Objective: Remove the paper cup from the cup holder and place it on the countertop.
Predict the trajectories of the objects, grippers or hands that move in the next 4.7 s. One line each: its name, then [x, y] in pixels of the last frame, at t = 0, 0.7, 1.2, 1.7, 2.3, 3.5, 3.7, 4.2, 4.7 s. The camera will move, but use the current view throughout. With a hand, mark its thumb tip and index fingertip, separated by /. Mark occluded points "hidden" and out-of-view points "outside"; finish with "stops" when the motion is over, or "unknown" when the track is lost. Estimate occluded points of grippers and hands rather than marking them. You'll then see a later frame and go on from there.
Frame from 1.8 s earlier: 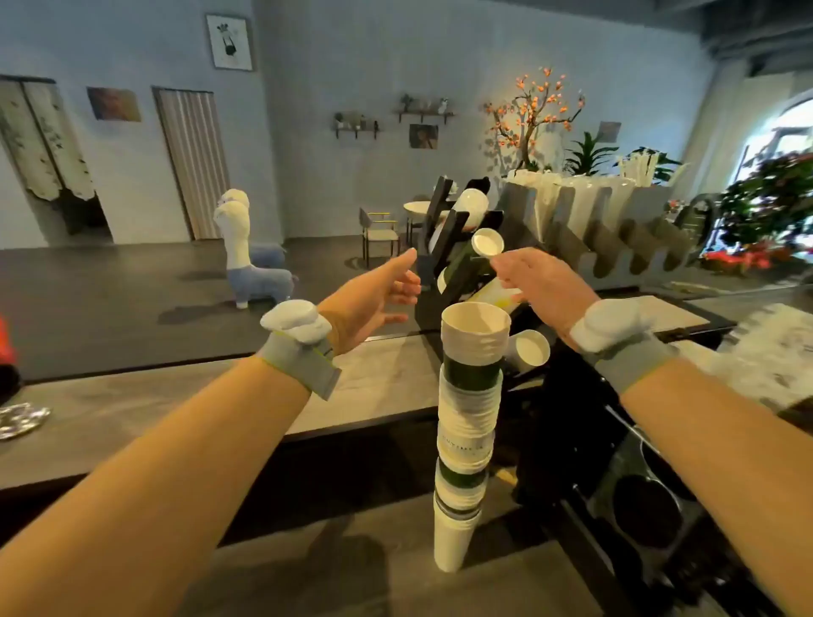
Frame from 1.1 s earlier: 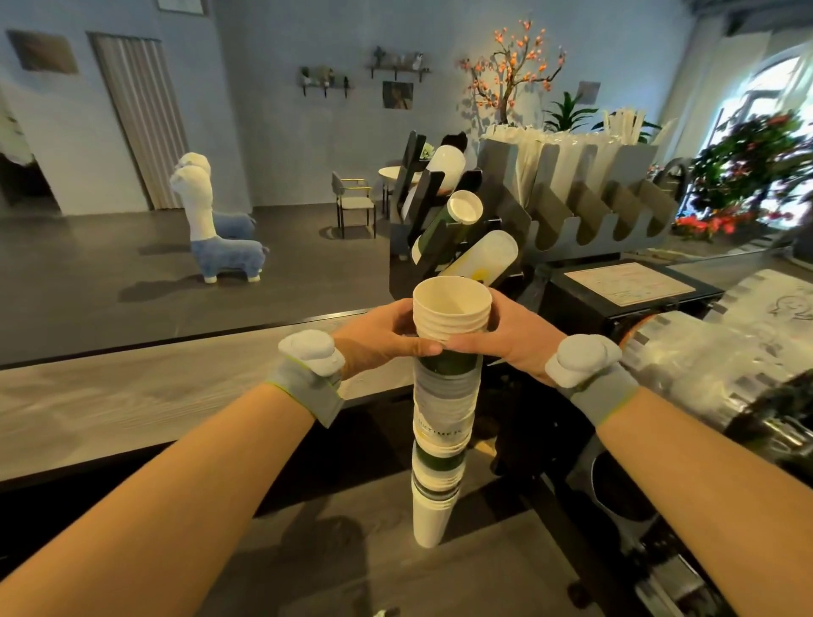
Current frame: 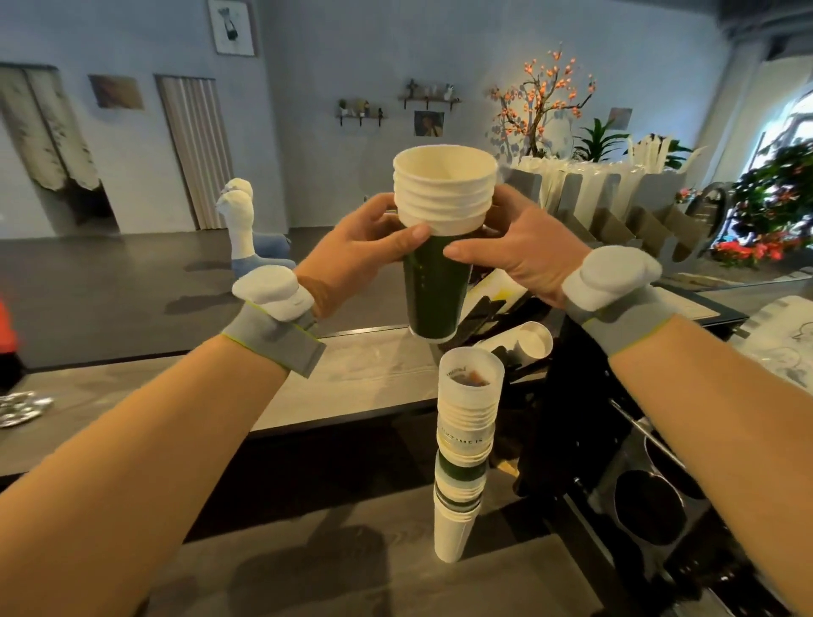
stack of four green paper cups: [440, 242] [308, 407] [325, 495] [332, 521] [339, 529] stops
clear plastic cups with colorful print: [469, 383] [469, 383] [469, 383] [469, 383] [469, 383] [477, 387] [480, 382] [479, 348] [415, 304]
left hand: [425, 230]/[420, 206] [302, 427]/[306, 386] [323, 520]/[320, 478] [327, 553]/[320, 511] [334, 469]/[329, 431] [473, 399]/[463, 361] [477, 392]/[465, 355] [480, 359]/[460, 316] [408, 315]/[400, 268]
right hand: [443, 253]/[457, 201] [310, 421]/[325, 363] [331, 523]/[344, 472] [339, 550]/[351, 503] [357, 464]/[367, 425] [466, 405]/[489, 359] [471, 394]/[492, 355] [471, 362]/[493, 311] [408, 310]/[439, 245]

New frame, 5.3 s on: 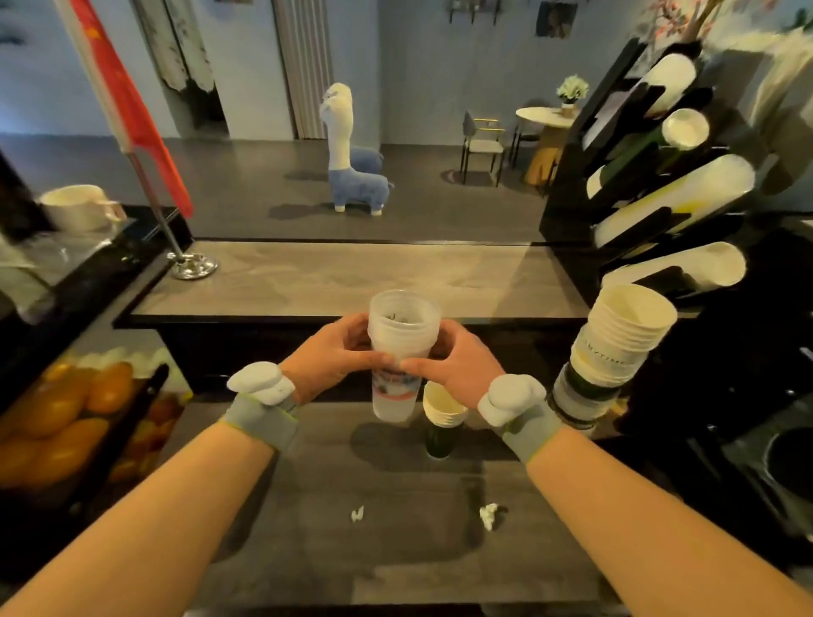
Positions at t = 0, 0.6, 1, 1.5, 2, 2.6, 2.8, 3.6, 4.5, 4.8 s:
clear plastic cups with colorful print: [400, 351] [354, 413] [369, 420] [384, 425] stops
stack of white paper cups with lettering: [620, 331] [620, 331] [620, 331] [620, 331] [620, 331] [620, 331] [629, 328] [634, 322] [529, 354] [479, 443]
left hand: [391, 361]/[391, 319] [359, 442]/[356, 400] [373, 452]/[365, 416] [354, 450]/[352, 405] [458, 367]/[460, 340] [632, 352]/[598, 308] [632, 350]/[608, 305] [636, 337]/[614, 292] [524, 372]/[506, 324] [475, 468]/[466, 417]
right hand: [397, 364]/[416, 325] [358, 444]/[377, 406] [380, 453]/[396, 416] [392, 455]/[407, 434] [489, 410]/[500, 391] [642, 362]/[684, 335] [638, 356]/[667, 324] [639, 346]/[664, 313] [529, 373]/[560, 330] [478, 472]/[504, 424]

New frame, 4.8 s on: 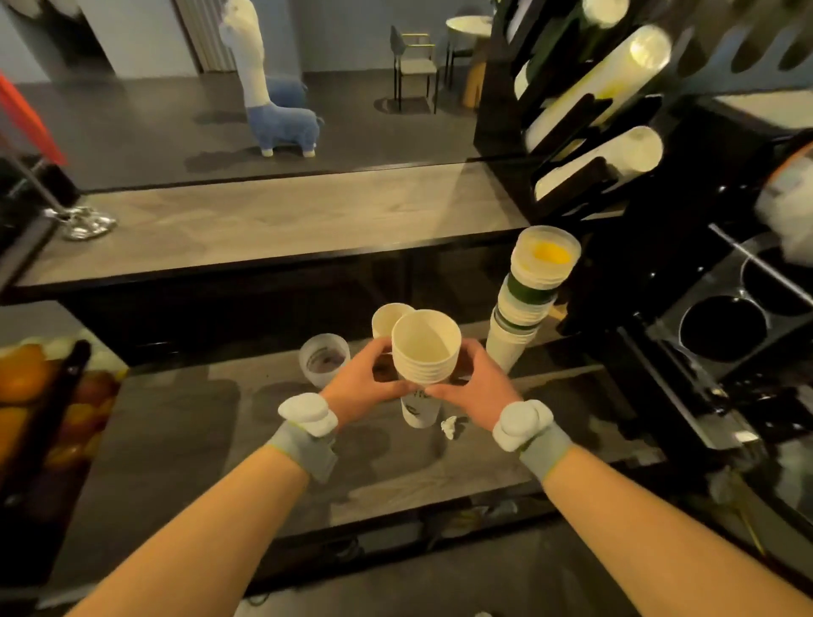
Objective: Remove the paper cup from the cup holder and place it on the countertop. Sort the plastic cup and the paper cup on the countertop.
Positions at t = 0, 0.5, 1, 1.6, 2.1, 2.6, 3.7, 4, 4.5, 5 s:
stack of white paper cups with lettering: [424, 363] [409, 403] stops
tall frosted plastic cups with yellow print: [542, 258] [542, 258] [542, 258] [542, 258] [544, 259] [548, 233] [488, 176] [469, 191] [457, 207] [392, 218]
stack of two green paper cups: [531, 289] [531, 289] [531, 289] [531, 289] [531, 289] [531, 289] [534, 273] [536, 266] [549, 242] [485, 206]
left hand: [422, 385]/[409, 340] [406, 431]/[393, 385] [387, 424]/[389, 379] [438, 304]/[438, 296] [551, 273]/[540, 237] [553, 247]/[542, 209] [494, 178]/[463, 143] [473, 191]/[442, 158] [459, 207]/[425, 173] [396, 226]/[364, 168]
right hand: [425, 388]/[447, 341] [411, 434]/[426, 388] [426, 431]/[430, 394] [535, 331]/[556, 321] [536, 275]/[565, 243] [545, 246]/[568, 214] [526, 288]/[557, 250] [529, 279]/[559, 242] [543, 248]/[584, 206] [485, 206]/[526, 153]

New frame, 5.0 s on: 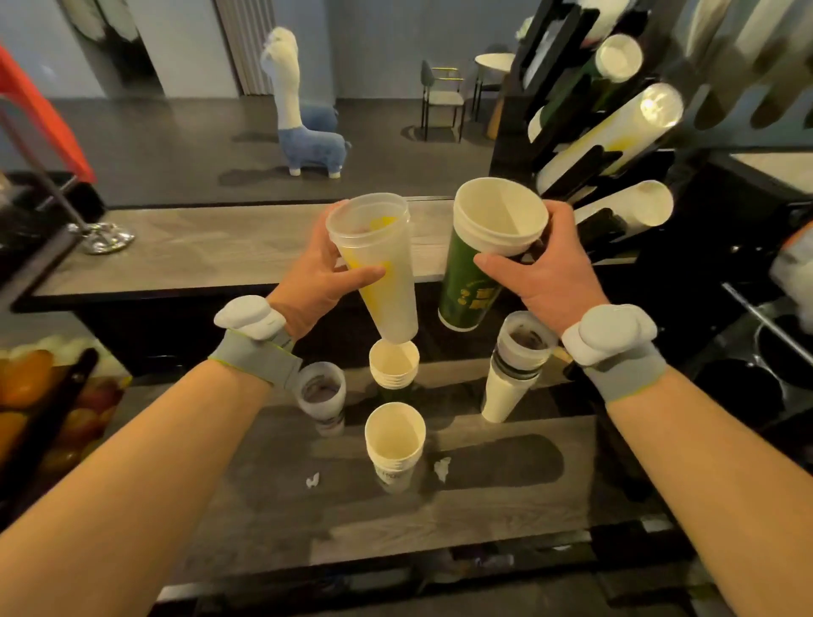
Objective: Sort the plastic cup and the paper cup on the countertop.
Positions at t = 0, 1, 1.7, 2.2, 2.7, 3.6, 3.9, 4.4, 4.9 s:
tall frosted plastic cups with yellow print: [380, 265] [215, 436] [229, 432] stops
stack of two green paper cups: [484, 252] [327, 354] [295, 359] [296, 365] [311, 370] [310, 395] [292, 354] [368, 293] [396, 302]
left hand: [390, 267]/[364, 207] [231, 459]/[195, 409] [208, 411]/[163, 368] [313, 369]/[299, 314] [330, 369]/[315, 318] [305, 374]/[328, 355] [298, 350]/[303, 316] [367, 306]/[355, 260] [394, 309]/[381, 268]
right hand: [481, 254]/[527, 203] [325, 351]/[365, 306] [290, 355]/[328, 305] [295, 325]/[329, 281] [313, 321]/[341, 284] [321, 319]/[341, 306] [321, 312]/[330, 291] [382, 291]/[397, 257] [410, 303]/[425, 277]

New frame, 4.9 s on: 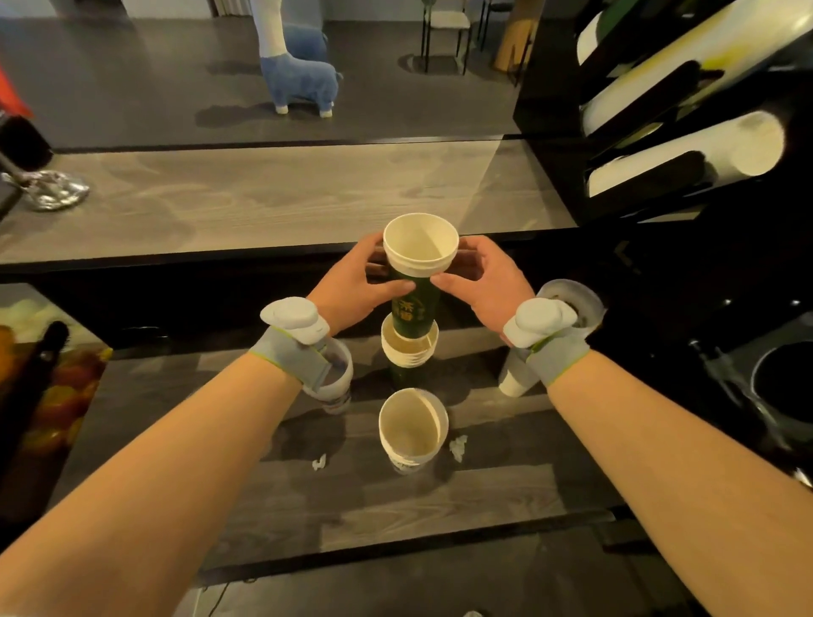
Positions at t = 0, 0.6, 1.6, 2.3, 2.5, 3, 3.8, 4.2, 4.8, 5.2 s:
stack of two green paper cups: [417, 274] [406, 335] [413, 333] stops
clear plastic cups with colorful print: [573, 305] [573, 305] [565, 313] [572, 299] [577, 294] [591, 247] [342, 310] [280, 340] [317, 354] [318, 366]
left hand: [413, 281]/[395, 229] [406, 346]/[396, 298] [552, 346]/[538, 292] [570, 320]/[565, 277] [579, 314]/[568, 268] [598, 265]/[579, 205] [330, 325]/[319, 265] [286, 370]/[267, 310] [316, 380]/[312, 335] [309, 387]/[297, 341]
right hand: [433, 275]/[450, 241] [422, 355]/[431, 322] [570, 343]/[598, 296] [570, 324]/[587, 283] [575, 316]/[592, 278] [593, 261]/[615, 217] [339, 324]/[358, 273] [271, 370]/[296, 316] [304, 390]/[331, 342] [337, 386]/[346, 340]

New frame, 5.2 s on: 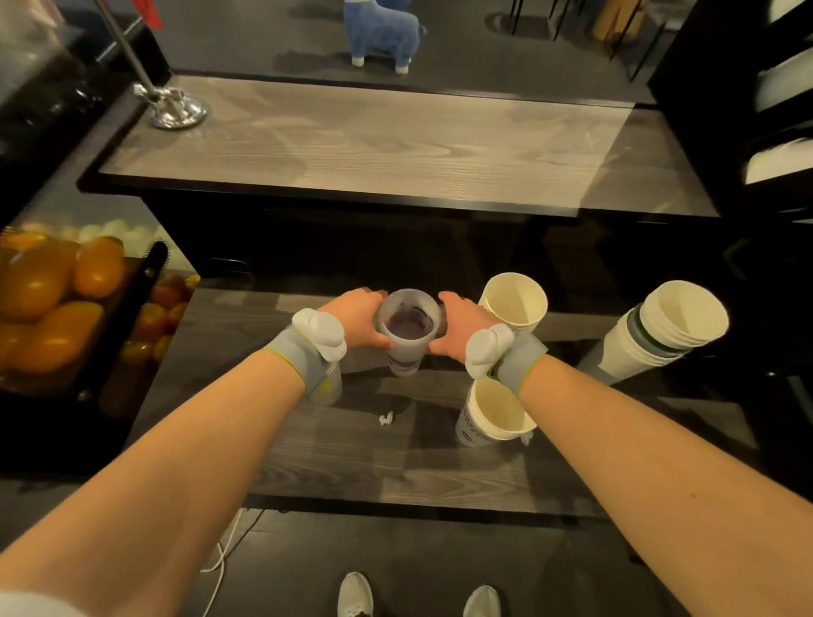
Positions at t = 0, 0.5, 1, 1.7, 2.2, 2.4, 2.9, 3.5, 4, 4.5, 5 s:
clear plastic cups with colorful print: [408, 323] [428, 326] stops
stack of three green paper cups: [678, 318] [678, 318] [678, 318] [688, 305] [685, 310] [684, 311] [677, 321] [745, 277] [626, 238] [549, 249] [526, 294]
left hand: [398, 342]/[388, 295] [556, 282]/[548, 253] [680, 335]/[662, 270] [682, 322]/[669, 276] [681, 329]/[667, 280] [684, 338]/[669, 282] [674, 345]/[662, 291] [743, 282]/[720, 219] [631, 248]/[605, 177] [540, 268]/[531, 203] [515, 318]/[518, 271]
right hand: [426, 347]/[437, 302] [610, 277]/[626, 238] [695, 350]/[755, 294] [691, 332]/[717, 294] [682, 339]/[714, 294] [680, 341]/[710, 298] [680, 345]/[709, 305] [757, 289]/[798, 237] [640, 251]/[672, 193] [564, 265]/[585, 212] [540, 323]/[548, 281]

